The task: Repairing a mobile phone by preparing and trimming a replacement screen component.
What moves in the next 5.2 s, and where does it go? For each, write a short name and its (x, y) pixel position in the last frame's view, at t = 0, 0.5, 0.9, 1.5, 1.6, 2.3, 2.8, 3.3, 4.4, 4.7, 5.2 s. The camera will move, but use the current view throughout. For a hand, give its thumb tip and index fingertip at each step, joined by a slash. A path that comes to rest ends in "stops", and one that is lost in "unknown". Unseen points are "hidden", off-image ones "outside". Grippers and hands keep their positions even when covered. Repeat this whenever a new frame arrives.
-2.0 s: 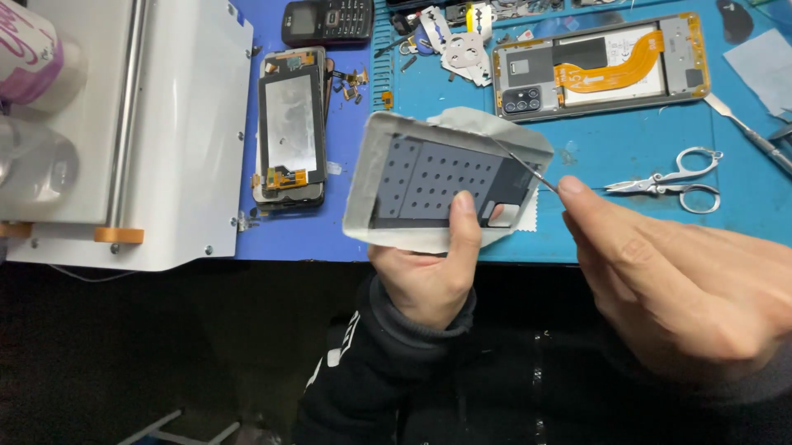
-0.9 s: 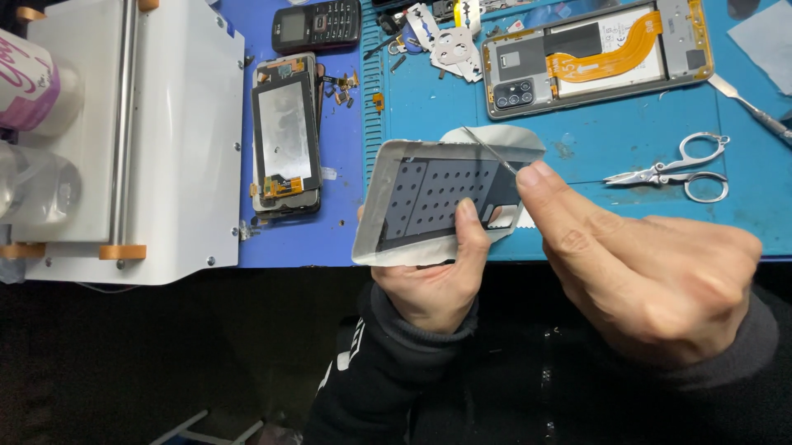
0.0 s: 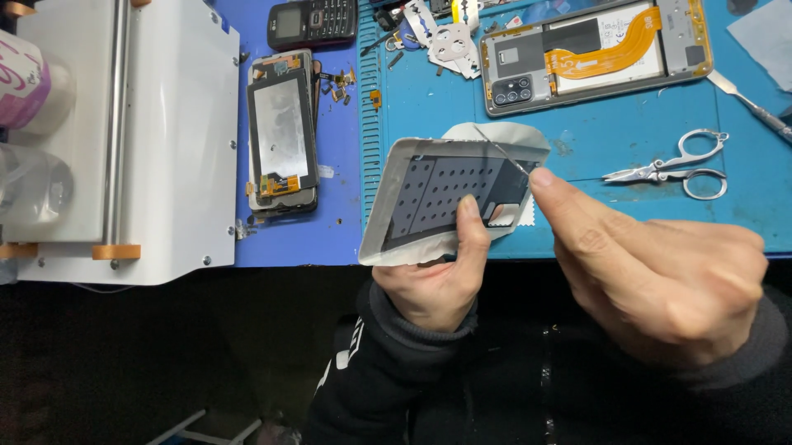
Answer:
phone back cover with white film: (453, 195) (454, 190) (451, 194) (453, 188) (434, 169) (495, 188) (536, 120) (574, 216) (546, 297) (539, 297) (543, 305)
thin metal scalpel: (520, 167) (533, 174) (521, 166) (532, 165) (593, 167) (676, 181) (745, 180) outside (732, 178) (722, 176) (749, 196)
left hand: (477, 208)/(467, 183) (480, 204)/(469, 182) (477, 203)/(461, 170) (475, 201)/(457, 175) (461, 192)/(439, 172) (478, 221)/(480, 169) (476, 229)/(457, 149) (435, 209)/(422, 121) (546, 287)/(544, 185) (540, 289)/(546, 190) (551, 299)/(555, 190)
right hand: (578, 219)/(541, 175) (589, 223)/(548, 177) (591, 217)/(553, 178) (605, 214)/(573, 168) (635, 206)/(630, 155) (607, 226)/(607, 215) (600, 247)/(599, 203) (683, 225)/(695, 187) (714, 174)/(730, 165) (710, 179)/(735, 170) (712, 193)/(741, 176)

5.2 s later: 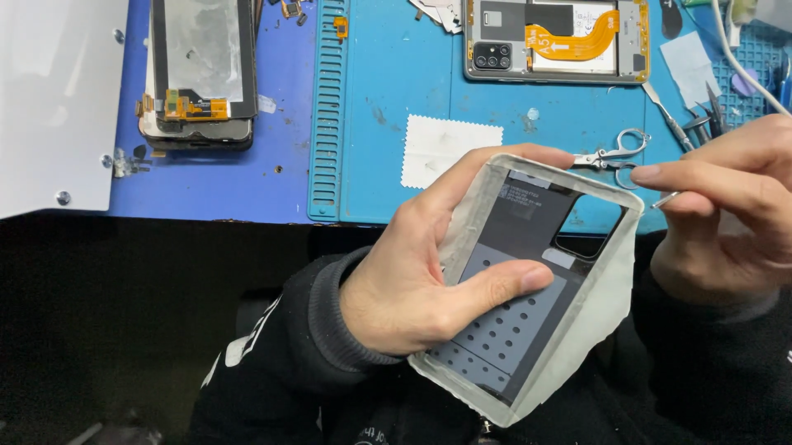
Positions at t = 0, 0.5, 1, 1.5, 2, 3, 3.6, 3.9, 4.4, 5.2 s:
phone back cover with white film: (530, 287) (539, 296) (541, 293) (541, 294) (539, 283) (552, 299) (541, 286) (541, 285) (534, 274) (528, 280)
thin metal scalpel: (666, 200) (668, 209) (674, 206) (709, 202) (670, 203) (678, 220) (670, 206) (614, 223) (653, 199) (671, 196)
left hand: (544, 281)/(555, 167) (556, 292)/(564, 170) (556, 285)/(562, 170) (554, 280)/(562, 169) (555, 280)/(560, 162) (557, 296)/(563, 177) (553, 285)/(554, 164) (551, 284)/(554, 169) (543, 272)/(549, 148) (541, 267)/(536, 162)
right hand: (646, 194)/(656, 183) (664, 204)/(655, 190) (655, 199)/(662, 195) (655, 189)/(665, 190) (656, 199)/(667, 190) (649, 218)/(649, 197) (650, 200)/(668, 186) (633, 202)/(646, 184) (657, 190)/(660, 156) (661, 189)/(675, 169)

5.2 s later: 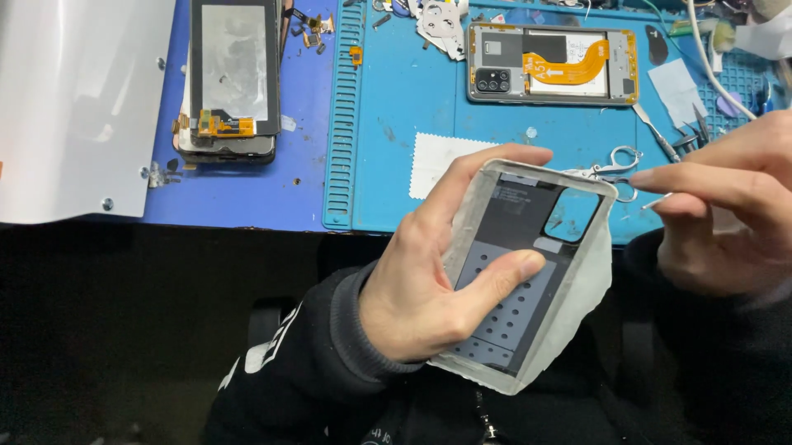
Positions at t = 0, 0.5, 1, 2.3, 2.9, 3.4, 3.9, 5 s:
phone back cover with white film: (526, 274) (540, 280) (537, 285) (539, 298) (534, 288) (526, 278) (539, 293) (520, 257)
thin metal scalpel: (657, 201) (598, 229) (646, 213) (649, 225) (635, 236) (685, 206) hidden (701, 167)
left hand: (538, 262)/(532, 167) (549, 276)/(546, 169) (545, 271)/(539, 166) (543, 281)/(544, 178) (545, 278)/(543, 173) (542, 269)/(535, 166) (547, 279)/(540, 167) (524, 239)/(504, 140)
right hand: (648, 195)/(660, 177) (617, 214)/(618, 199) (625, 208)/(635, 190) (616, 232)/(634, 211) (614, 243)/(638, 202) (681, 215)/(667, 195) (592, 241)/(600, 213) (680, 167)/(625, 143)

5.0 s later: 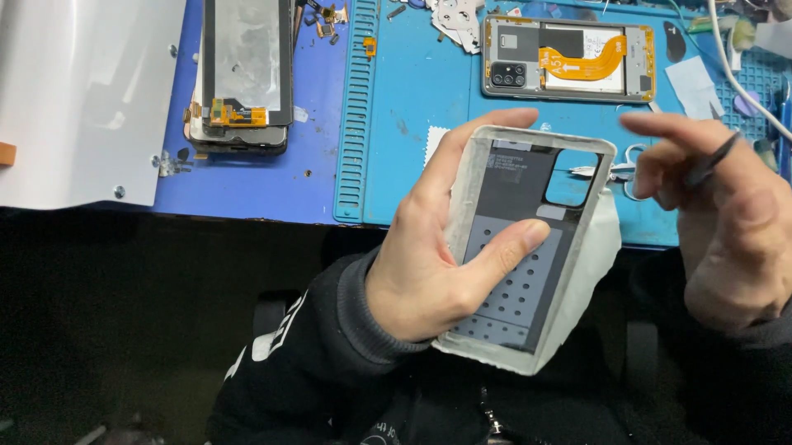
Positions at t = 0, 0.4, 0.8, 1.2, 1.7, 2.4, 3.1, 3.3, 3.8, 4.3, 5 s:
phone back cover with white film: (528, 248) (524, 263) (524, 265) (525, 261) (534, 271) (534, 259) (527, 251) (524, 251) (528, 255) (536, 255) (526, 246)
thin metal scalpel: (710, 162) (627, 202) (617, 231) (619, 226) (622, 246) (615, 235) (614, 220) (608, 227) (620, 223) (671, 210) (638, 221)
left hand: (532, 231)/(515, 131) (539, 241)/(526, 143) (540, 247)/(532, 142) (542, 248)/(532, 142) (549, 264)/(538, 155) (545, 250)/(533, 148) (536, 239)/(526, 139) (537, 241)/(525, 139) (540, 248)/(529, 143) (541, 251)/(532, 139) (536, 245)/(524, 142)
right hand: (690, 162)/(634, 139) (619, 183)/(626, 174) (609, 213)/(607, 193) (609, 209)/(616, 196) (615, 238)/(610, 212) (602, 229)/(613, 208) (600, 228)/(614, 189) (590, 243)/(614, 200) (596, 237)/(622, 198) (635, 209)/(640, 191) (605, 230)/(622, 203)

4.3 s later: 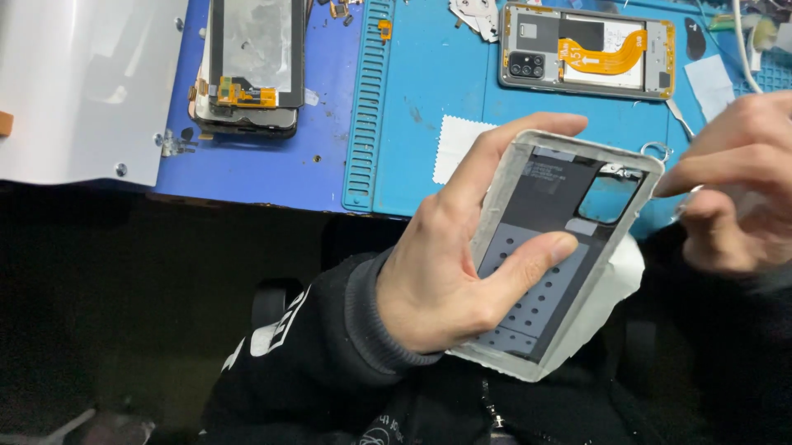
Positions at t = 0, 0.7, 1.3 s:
thin metal scalpel: (684, 208) (650, 218) (622, 226)
right hand: (647, 206)/(652, 188) (614, 227)/(632, 199) (602, 232)/(630, 199)

